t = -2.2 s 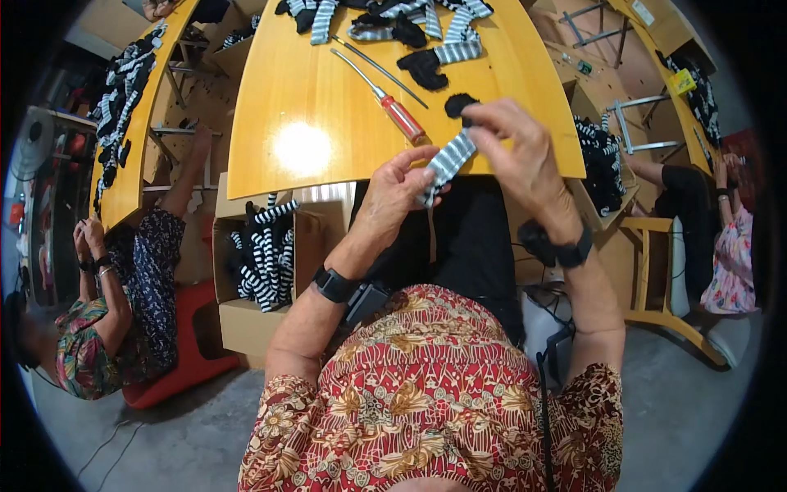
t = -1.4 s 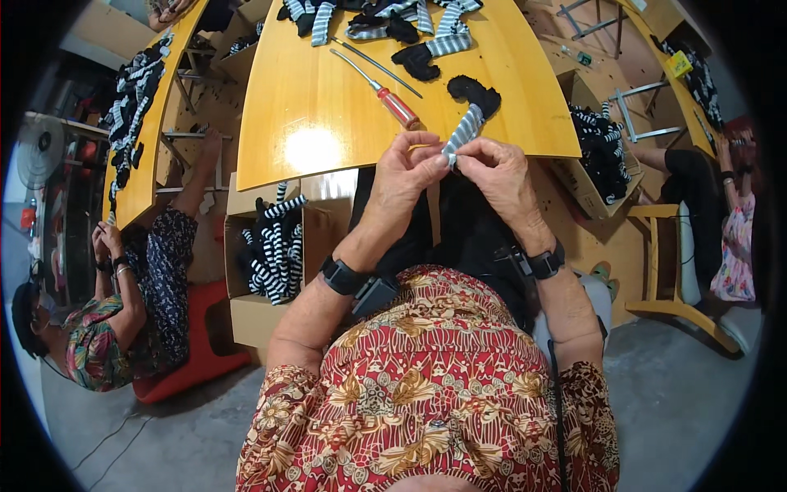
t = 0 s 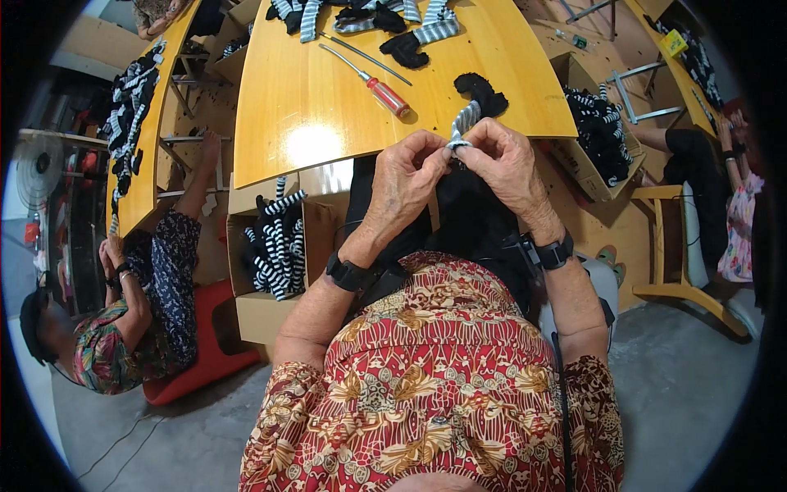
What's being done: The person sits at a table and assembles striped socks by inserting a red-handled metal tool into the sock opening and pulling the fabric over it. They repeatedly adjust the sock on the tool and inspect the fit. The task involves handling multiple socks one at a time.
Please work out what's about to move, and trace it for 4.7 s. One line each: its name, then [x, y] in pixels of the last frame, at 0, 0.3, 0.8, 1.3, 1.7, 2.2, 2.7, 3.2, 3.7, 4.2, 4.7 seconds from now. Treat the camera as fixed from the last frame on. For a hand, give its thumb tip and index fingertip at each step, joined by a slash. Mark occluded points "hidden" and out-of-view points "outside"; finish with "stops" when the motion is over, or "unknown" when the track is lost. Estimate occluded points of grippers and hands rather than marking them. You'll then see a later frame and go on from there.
striped sock with black end: [469, 114] [454, 122] [465, 117] [487, 119] [490, 118] [491, 127] [451, 151] [450, 153] [458, 149] [453, 142] [453, 142]
left hand: [450, 151]/[450, 153] [446, 146]/[450, 151] [443, 159]/[441, 146] [436, 147]/[437, 139] [436, 148]/[438, 133] [431, 151]/[442, 146] [441, 154]/[449, 150] [441, 147]/[445, 151] [444, 141]/[447, 141] [447, 144]/[444, 143] [442, 141]/[440, 142]
right hand: [464, 150]/[468, 152] [464, 149]/[459, 147] [456, 145]/[454, 141] [457, 152]/[463, 150] [458, 153]/[458, 149] [450, 162]/[446, 164] [467, 143]/[465, 144] [465, 149]/[463, 151] [470, 140]/[467, 144] [467, 144]/[468, 144] [469, 138]/[467, 133]

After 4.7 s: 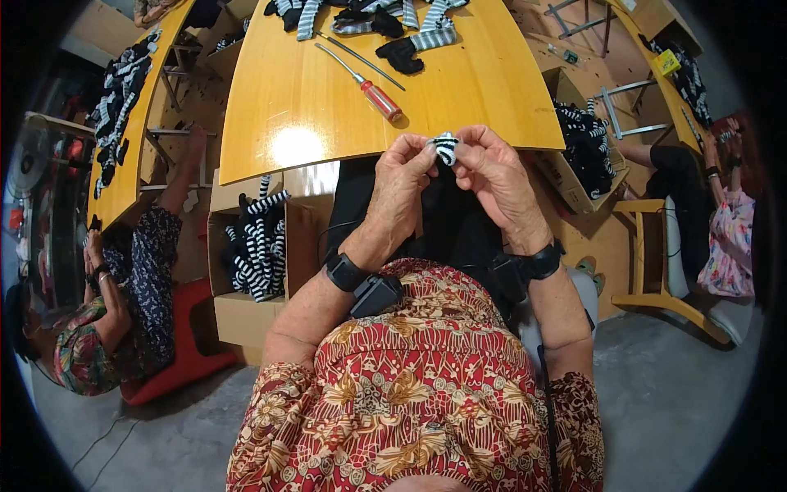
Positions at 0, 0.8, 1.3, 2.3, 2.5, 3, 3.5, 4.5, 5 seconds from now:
striped sock with black end: [445, 149] [455, 161] [439, 164] [436, 140] [430, 148] [428, 157] [431, 150] [427, 140] [429, 137]
left hand: [434, 147]/[432, 148] [444, 158]/[454, 158] [432, 154]/[431, 156] [426, 155]/[426, 145] [420, 163]/[419, 150] [422, 167]/[422, 164] [416, 156]/[418, 156] [420, 140]/[423, 139] [420, 141]/[418, 142]
right hand: [462, 146]/[460, 140] [457, 145]/[458, 146] [449, 157]/[448, 157] [455, 151]/[455, 142] [447, 163]/[447, 152] [445, 162]/[444, 155] [452, 162]/[451, 158] [439, 138]/[435, 136] [448, 138]/[446, 136]

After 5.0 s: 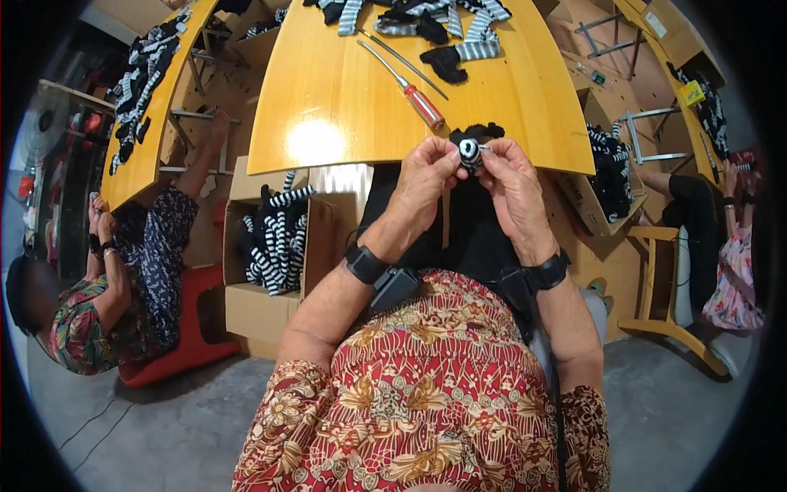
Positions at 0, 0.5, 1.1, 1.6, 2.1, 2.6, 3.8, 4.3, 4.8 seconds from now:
striped sock with black end: [470, 149] [469, 153] [459, 153] [469, 152] [463, 163] [467, 163] [453, 143] stops
left hand: [461, 151]/[458, 152] [453, 148]/[456, 151] [454, 148]/[446, 143] [457, 149]/[455, 147] [458, 146]/[452, 147] [463, 151]/[461, 152] [448, 149]/[443, 137] [448, 131]/[445, 122] [440, 145]/[437, 135]
right hand: [489, 151]/[487, 150] [482, 154]/[482, 153] [482, 149]/[480, 146] [475, 145]/[477, 146] [476, 156]/[476, 158] [477, 147]/[474, 151] [473, 155]/[476, 158] [471, 156]/[472, 154] [464, 154]/[465, 150]

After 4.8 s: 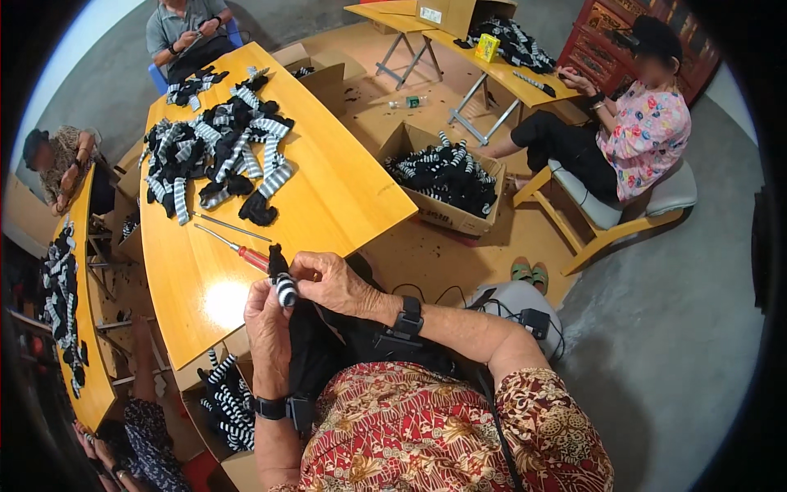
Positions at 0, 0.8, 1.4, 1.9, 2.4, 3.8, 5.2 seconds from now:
striped sock with black end: [283, 279] [276, 281] [276, 277] [282, 282] [284, 284] [271, 283] [253, 301]
left hand: [277, 290]/[272, 283] [261, 289]/[262, 284] [265, 277]/[267, 275] [270, 280]/[273, 281] [269, 280]/[273, 283] [274, 293]/[269, 281] [250, 301]/[255, 288]
right hand: [296, 286]/[295, 282] [286, 287]/[281, 281] [287, 279]/[287, 274] [286, 273]/[286, 272] [291, 271]/[290, 271] [281, 278]/[280, 278] [276, 298]/[273, 296]

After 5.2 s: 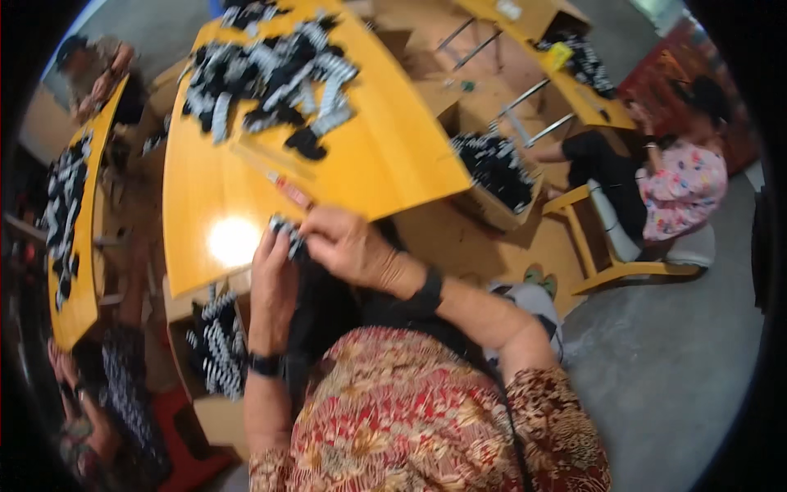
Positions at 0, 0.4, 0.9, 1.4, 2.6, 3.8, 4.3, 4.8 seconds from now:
striped sock with black end: [289, 234] [276, 240] [255, 230] [260, 217] [273, 223] [265, 215] [266, 218] [270, 208]
red-handled screwdriver: [278, 181] [278, 181] [305, 198] [364, 264] [365, 278] [375, 287] [368, 281] [351, 280]
left hand: [285, 233]/[293, 221] [263, 232]/[272, 226] [233, 218]/[256, 204] [234, 207]/[256, 203] [250, 208]/[276, 202] [248, 210]/[277, 195] [265, 211]/[282, 203] [278, 202]/[300, 203]
right hand: [318, 236]/[315, 234] [314, 173]/[317, 168] [325, 211]/[315, 196] [395, 284]/[373, 256] [396, 288]/[378, 262] [406, 297]/[387, 270] [400, 291]/[382, 266] [377, 289]/[354, 246]

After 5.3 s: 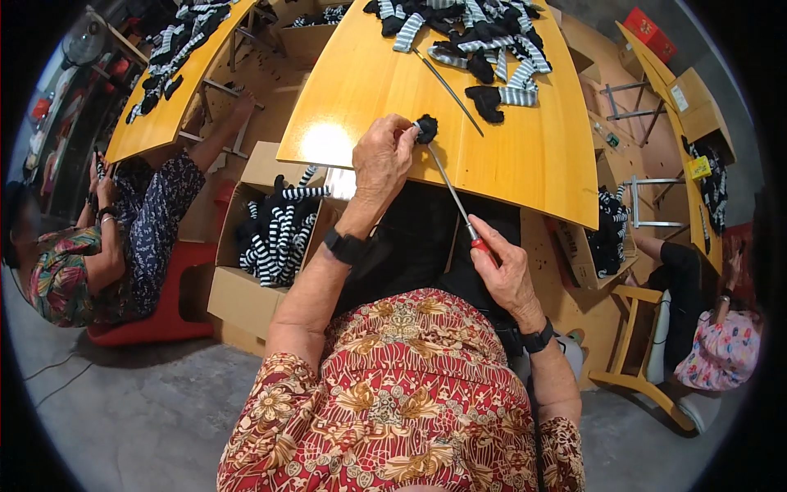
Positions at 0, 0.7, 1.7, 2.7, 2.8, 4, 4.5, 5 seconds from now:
striped sock with black end: [422, 129] [426, 152] [434, 161] [428, 121] [426, 119] [421, 91] [390, 104] [384, 102]
red-handled screwdriver: [472, 231] [485, 231] [488, 228] [482, 232] [481, 233] [462, 237] [479, 238] [452, 240]
left hand: [416, 130]/[408, 129] [417, 142]/[413, 142] [430, 146]/[425, 145] [428, 137]/[413, 129] [426, 130]/[406, 119] [387, 73]/[452, 66] [319, 19]/[441, 30] [324, 60]/[409, 54]
right hand: [479, 254]/[477, 220] [492, 250]/[488, 217] [497, 251]/[490, 222] [488, 253]/[484, 216] [489, 255]/[485, 218] [467, 253]/[468, 213] [489, 258]/[484, 219] [455, 256]/[453, 217]

